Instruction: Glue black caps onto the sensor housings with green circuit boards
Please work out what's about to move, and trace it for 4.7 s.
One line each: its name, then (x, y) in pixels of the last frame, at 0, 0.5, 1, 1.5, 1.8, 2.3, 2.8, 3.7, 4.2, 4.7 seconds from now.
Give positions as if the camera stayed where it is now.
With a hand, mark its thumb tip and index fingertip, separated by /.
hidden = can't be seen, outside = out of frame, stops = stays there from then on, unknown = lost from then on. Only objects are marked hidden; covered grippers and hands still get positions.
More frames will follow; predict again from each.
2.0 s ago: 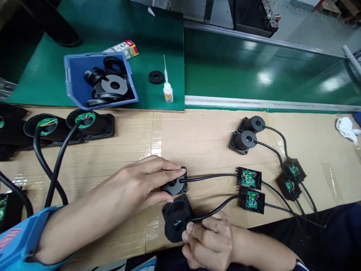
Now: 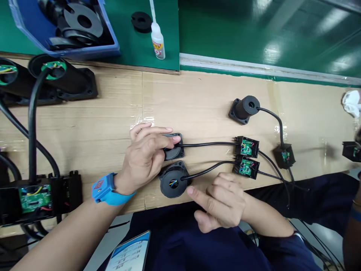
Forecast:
capped black sensor housing with cable and circuit box: (173, 146) (172, 147) (168, 146) (168, 146) (168, 147) (165, 148) (163, 148) (171, 145) stops
left hand: (158, 144)/(174, 148) (161, 143)/(172, 140) (171, 189)/(168, 178) (170, 193)/(183, 184) (172, 195)/(185, 184) (172, 188)/(178, 192) (171, 187)/(180, 192) (160, 154)/(178, 140) (164, 158)/(172, 155) (169, 156)/(183, 149)
right hand: (190, 206)/(187, 189) (178, 184)/(184, 150) (170, 199)/(178, 147) (170, 207)/(179, 148) (172, 214)/(178, 149) (178, 207)/(178, 147) (180, 196)/(177, 148) (176, 207)/(177, 152) (176, 203)/(176, 153) (191, 145)/(184, 143)

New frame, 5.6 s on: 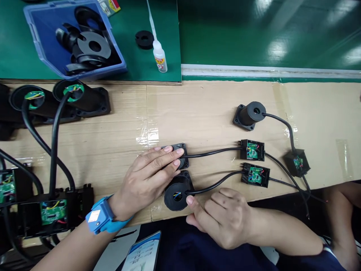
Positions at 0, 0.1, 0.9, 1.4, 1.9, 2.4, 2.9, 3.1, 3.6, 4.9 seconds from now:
capped black sensor housing with cable and circuit box: (179, 156) (178, 156) (175, 159) (169, 158) (173, 156) (178, 152) (188, 151) (212, 138) (256, 119) (295, 123)
capped black sensor housing with cable and circuit box: (178, 192) (178, 192) (180, 189) (182, 185) (180, 189) (180, 189) (182, 182) (197, 166) (233, 141) (261, 143)
left hand: (175, 168)/(180, 165) (174, 168)/(179, 165) (179, 167)/(173, 162) (180, 200)/(175, 202) (161, 174)/(171, 169) (165, 178)/(180, 161) (180, 180)/(188, 155) (192, 162)/(212, 144) (217, 151)/(237, 127) (136, 206)/(118, 142)
right hand: (186, 217)/(190, 200) (185, 213)/(190, 202) (206, 193)/(206, 185) (205, 202)/(211, 183) (202, 192)/(206, 186) (207, 193)/(211, 183) (241, 172)/(246, 159) (242, 188)/(258, 165) (263, 171)/(279, 162) (198, 265)/(181, 235)

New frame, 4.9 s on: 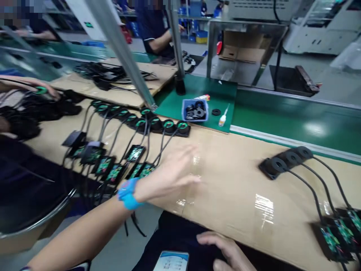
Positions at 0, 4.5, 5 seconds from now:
bunch of open sensor housings with green circuit boards: (155, 125) (226, 152) (222, 153)
right hand: (213, 269)/(201, 241) (347, 266)/outside (274, 171)/(274, 155)

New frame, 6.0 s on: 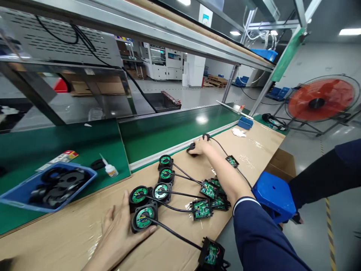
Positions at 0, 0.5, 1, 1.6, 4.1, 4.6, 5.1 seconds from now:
capped black sensor housing with cable and circuit box: (193, 149) (210, 143) stops
capped black sensor housing with cable and circuit box: (206, 138) (219, 136) (219, 136) (219, 136) hidden hidden hidden
bunch of open sensor housings with green circuit boards: (153, 192) (154, 190) (161, 186) (185, 162) (212, 159) stops
left hand: (151, 221)/(126, 190) (153, 223)/(134, 195) (160, 211)/(145, 184) (187, 184)/(174, 158) (176, 165)/(173, 159) unknown
right hand: (193, 149)/(195, 143) (216, 250)/(213, 192) (248, 207)/(241, 194) (258, 195)/(252, 186) unknown

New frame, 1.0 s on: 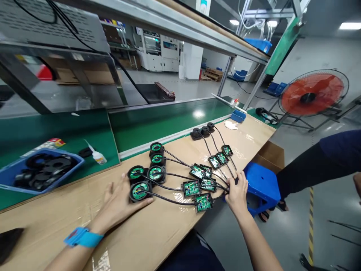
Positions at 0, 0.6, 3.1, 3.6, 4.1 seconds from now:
bunch of open sensor housings with green circuit boards: (149, 173) (175, 152) (199, 147) (201, 146) (203, 146)
left hand: (148, 195)/(134, 171) (176, 172)/(165, 148) (163, 152)/(161, 147) unknown
right hand: (233, 192)/(227, 181) (243, 182)/(239, 174) unknown

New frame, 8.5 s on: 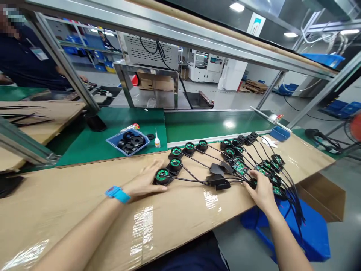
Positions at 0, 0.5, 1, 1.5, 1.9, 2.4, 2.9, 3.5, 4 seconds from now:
open black sensor housing with green circuit board: (162, 177) (169, 181) (169, 181) (169, 181) (169, 181) (169, 181) (169, 181) (167, 204) (166, 211)
small white glue bottle with long nozzle: (157, 142) (157, 142) (157, 142) (176, 140) (191, 155) (195, 159) (196, 163) (195, 167) (208, 186)
black ring-shaped cap: hidden hidden hidden hidden hidden (144, 180) (145, 187) (146, 195) (146, 195)
left hand: (167, 188)/(164, 161) (159, 170)/(156, 157) (143, 145)/(135, 143) (141, 144)/(135, 143) (150, 141)/(147, 137) (144, 179)/(146, 182) (166, 193)/(160, 173) (167, 208)/(170, 202) (165, 213)/(158, 214)
right hand: (244, 183)/(249, 176) (212, 182)/(213, 169) (159, 143)/(162, 139) (170, 142)/(175, 144) (187, 157)/(189, 159) (194, 159)/(190, 160) (196, 165)/(191, 165) (197, 168)/(191, 166) (213, 185)/(213, 184)

